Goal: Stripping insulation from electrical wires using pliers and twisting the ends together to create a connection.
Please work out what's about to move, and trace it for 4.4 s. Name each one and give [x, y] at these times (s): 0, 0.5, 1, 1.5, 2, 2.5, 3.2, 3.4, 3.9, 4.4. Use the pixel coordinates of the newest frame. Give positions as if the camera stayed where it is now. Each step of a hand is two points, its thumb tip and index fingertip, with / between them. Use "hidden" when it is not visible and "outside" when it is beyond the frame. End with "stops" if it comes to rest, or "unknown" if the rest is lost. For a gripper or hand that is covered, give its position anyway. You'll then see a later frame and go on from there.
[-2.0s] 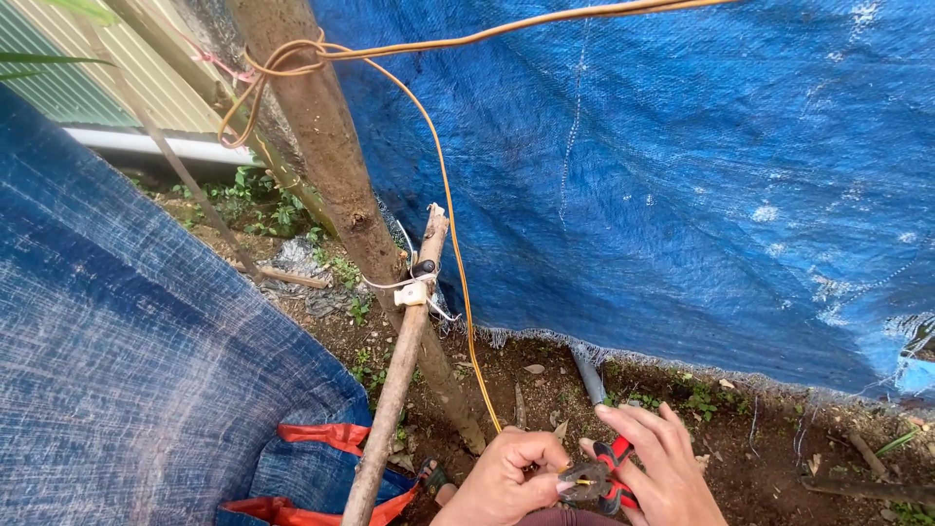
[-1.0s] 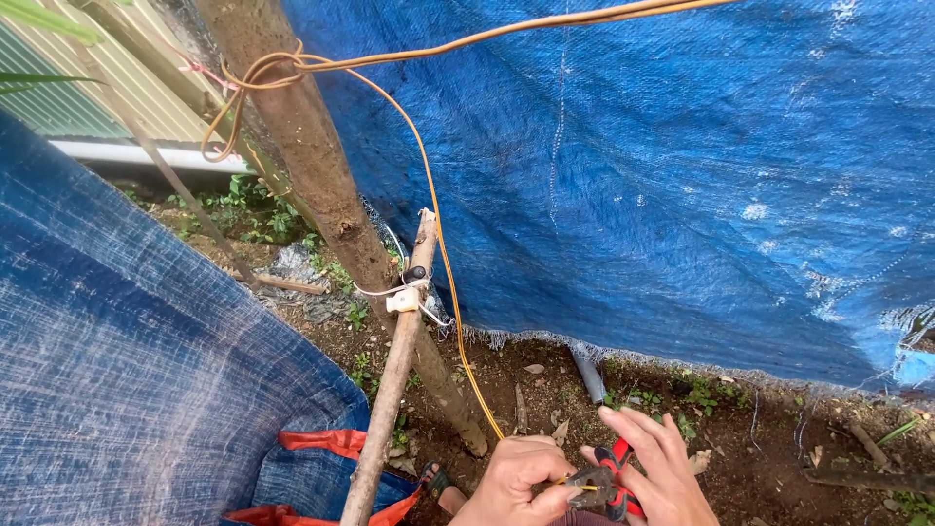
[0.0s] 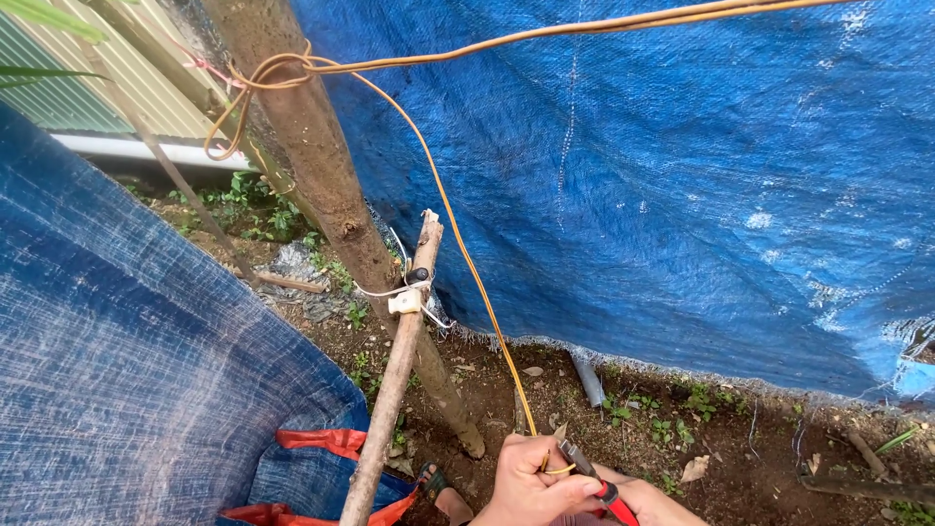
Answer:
red and black pliers: [599, 485] [608, 482] [611, 495] [596, 481] [591, 461] [593, 459] [602, 459] [603, 462] [603, 482] [595, 483]
orange electrical wire: [503, 345] [498, 348] [501, 353] [508, 348] [511, 346] [506, 342] [496, 343] [489, 344] [476, 343] [501, 343]
left hand: [592, 481]/[553, 490] [579, 489]/[565, 503] [578, 500]/[567, 519] [595, 503]/[560, 504] [599, 476]/[585, 479] [596, 456]/[566, 476] [565, 462]/[577, 470] [568, 467]/[576, 471] [565, 490]/[566, 494] [570, 501]/[548, 499]
right hand: [589, 496]/[569, 474] [604, 481]/[595, 453] [611, 484]/[618, 477] [590, 494]/[584, 472] [605, 493]/[579, 464] [612, 493]/[578, 447] [625, 494]/[589, 459] [616, 493]/[593, 468] [621, 499]/[609, 475] [602, 492]/[596, 474]

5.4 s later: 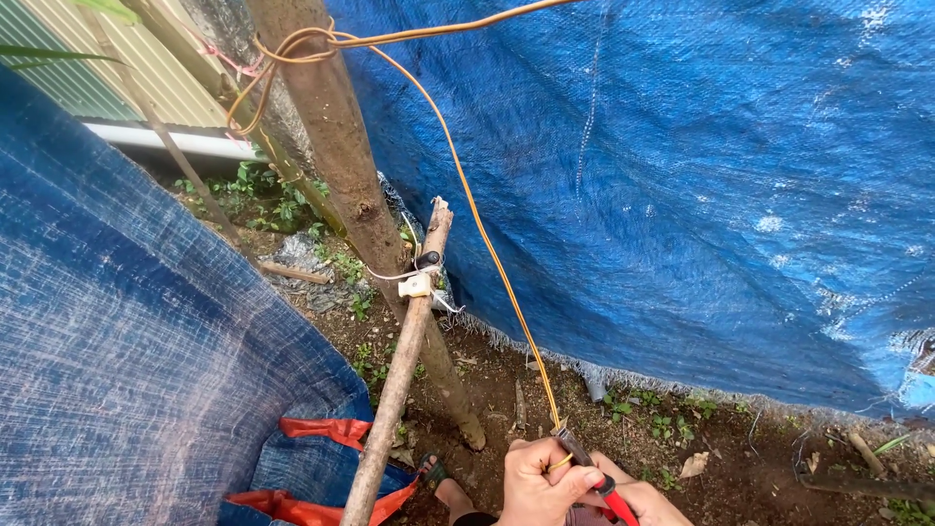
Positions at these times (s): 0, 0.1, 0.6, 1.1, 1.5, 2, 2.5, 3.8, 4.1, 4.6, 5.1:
red and black pliers: [596, 476] [601, 471] [615, 465] [611, 480] [612, 483] [598, 472] [597, 467] [609, 466] [615, 473] [606, 477] [608, 470]
orange electrical wire: [529, 339] [530, 340] [518, 342] [531, 346] [536, 347] [524, 344] [531, 341] [491, 339] [496, 339] [531, 342] [534, 336]
left hand: [599, 471]/[558, 487] [599, 467]/[559, 481] [572, 461]/[575, 475] [575, 475]/[580, 482] [575, 477]/[579, 485] [592, 472]/[557, 480] [594, 465]/[558, 476] [577, 466]/[583, 470] [578, 475]/[574, 482] [612, 478]/[569, 489] [611, 463]/[573, 479]
right hand: [589, 501]/[571, 490] [590, 509]/[573, 479] [626, 487]/[605, 452] [616, 484]/[596, 454] [615, 484]/[609, 476] [600, 515]/[575, 485] [596, 515]/[574, 489] [626, 503]/[613, 473] [646, 491]/[615, 468] [610, 480]/[595, 454] [610, 489]/[585, 461]

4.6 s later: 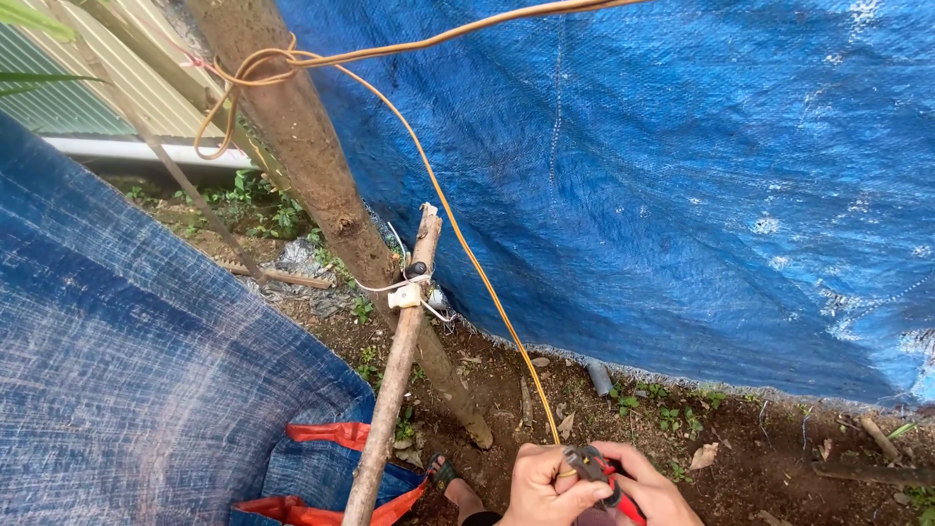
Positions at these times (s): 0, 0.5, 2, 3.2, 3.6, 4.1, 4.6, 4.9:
red and black pliers: [603, 479] [604, 473] [607, 456] [604, 477] [599, 467] [598, 468] [596, 479] [601, 473]
orange electrical wire: [520, 348] [524, 341] [507, 341] [528, 348] [511, 346] [497, 345] [512, 348] [509, 346]
left hand: [605, 486]/[561, 498] [604, 470]/[566, 488] [573, 445]/[579, 453] [567, 479]/[570, 486] [585, 473]/[551, 479] [580, 466]/[540, 481] [587, 473]/[552, 493] [586, 471]/[547, 483]
right hand: [608, 482]/[592, 456] [607, 492]/[581, 465] [617, 508]/[591, 490] [608, 485]/[599, 472] [603, 514]/[581, 491] [613, 524]/[587, 510] outside/[583, 523] outside/[580, 504]

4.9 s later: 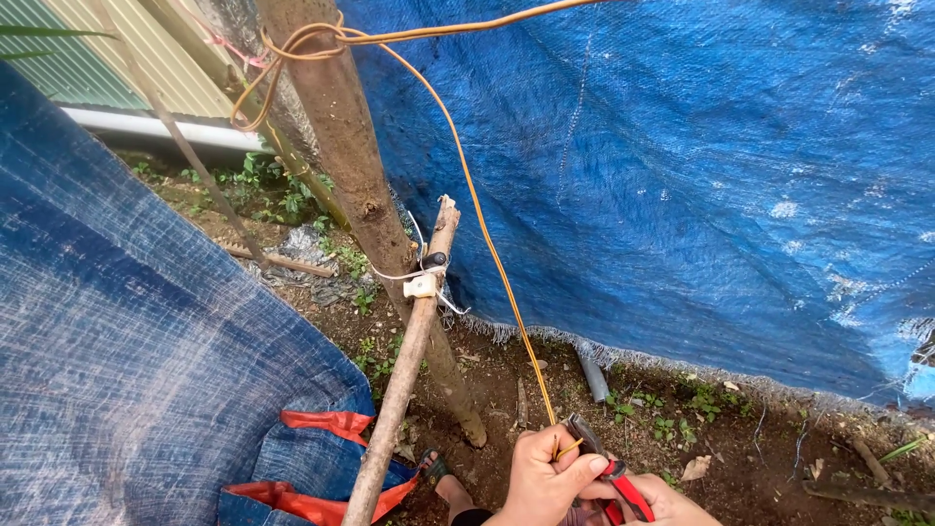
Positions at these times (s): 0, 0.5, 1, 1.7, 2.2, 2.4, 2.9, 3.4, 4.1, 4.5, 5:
red and black pliers: [608, 468] [606, 469] [607, 463] [614, 473] [617, 483] [616, 481] [614, 478] [612, 483] [605, 475] [605, 473] [677, 412]
left hand: [598, 462]/[559, 473] [594, 460]/[558, 476] [599, 458]/[565, 467] [576, 474]/[578, 482] [579, 479]/[584, 486] [574, 477]/[583, 483] [579, 476]/[583, 475] [578, 477]/[585, 480] [602, 472]/[569, 483] [601, 468]/[552, 478] [595, 446]/[565, 447]
right hand: [615, 525]/[585, 498] [615, 518]/[584, 496] [598, 520]/[579, 476] [626, 481]/[607, 459] [623, 481]/[622, 480] [624, 480]/[621, 478] [614, 497]/[614, 474] [623, 498]/[615, 478] [602, 506]/[589, 492] outside/[576, 495] [666, 460]/[655, 403]

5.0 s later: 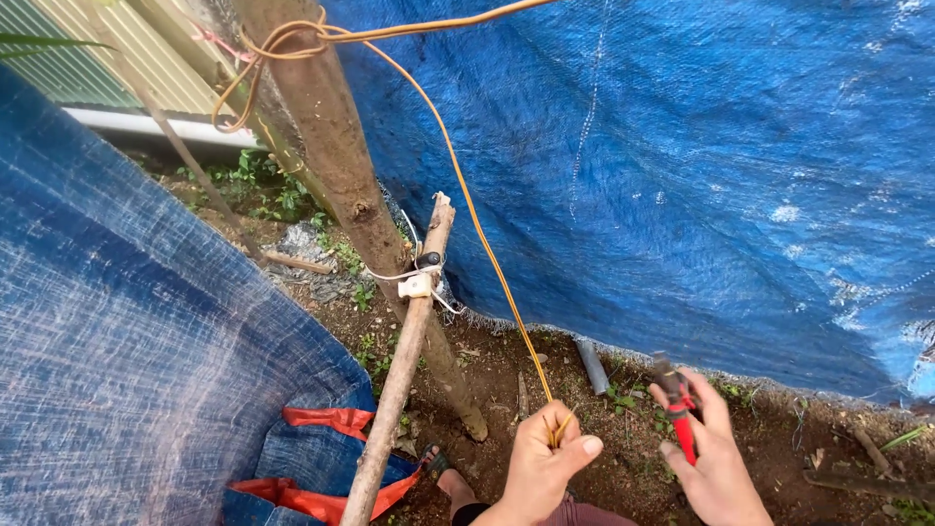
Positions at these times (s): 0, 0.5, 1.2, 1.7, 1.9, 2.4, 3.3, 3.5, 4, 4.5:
red and black pliers: [678, 406] [654, 438] [639, 443] [625, 445] [621, 454] [613, 468] [613, 479] [611, 483] [619, 473] [615, 474]
orange electrical wire: [522, 327] [515, 326] [503, 335] [499, 336] [499, 337] [496, 340] [504, 344] stops
left hand: [594, 441]/[564, 443] [573, 421]/[576, 421] [576, 434]/[588, 445] [572, 445]/[583, 453] [574, 450]/[579, 461] [573, 470]/[574, 480] [569, 482]/[584, 480] [566, 489]/[582, 489] [577, 479]/[586, 475] [567, 480]/[580, 484]
right hand: [666, 454]/[656, 398] [654, 479]/[641, 413] [667, 472]/[643, 446] [650, 480]/[630, 455] [654, 489]/[625, 453] [636, 492]/[626, 475] [633, 475]/[611, 441] [640, 477]/[610, 443] [639, 484]/[636, 477] [648, 462]/[607, 433]

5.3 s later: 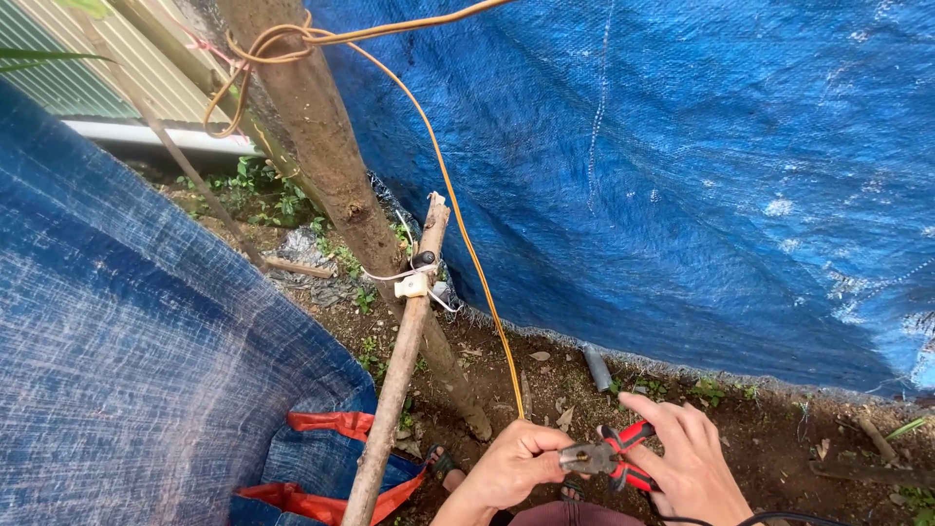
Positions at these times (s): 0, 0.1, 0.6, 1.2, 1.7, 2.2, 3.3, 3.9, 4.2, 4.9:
red and black pliers: [611, 457] [614, 450] [614, 452] [613, 457] [613, 458] [603, 464] [604, 460] [600, 464] [598, 462] [624, 417]
orange electrical wire: [503, 336] [493, 334] [486, 335] [502, 336] [505, 336] [508, 335] [513, 336] [521, 337] [522, 337] [516, 323]
left hand: [572, 463]/[582, 469] [570, 456]/[581, 459] [578, 445]/[580, 451] [579, 456]/[586, 465] [576, 469]/[580, 469] [591, 461]/[559, 470] [597, 461]/[566, 470] [595, 459]/[555, 474] [595, 453]/[553, 474] [575, 422]/[555, 430]
right hand: [653, 482]/[624, 451] [659, 494]/[626, 449] [630, 475]/[625, 454] [641, 499]/[617, 458] [629, 478]/[619, 466] [613, 516]/[588, 464] [608, 504]/[585, 472] [606, 512]/[580, 487] [598, 509]/[575, 485] [629, 464]/[618, 419]

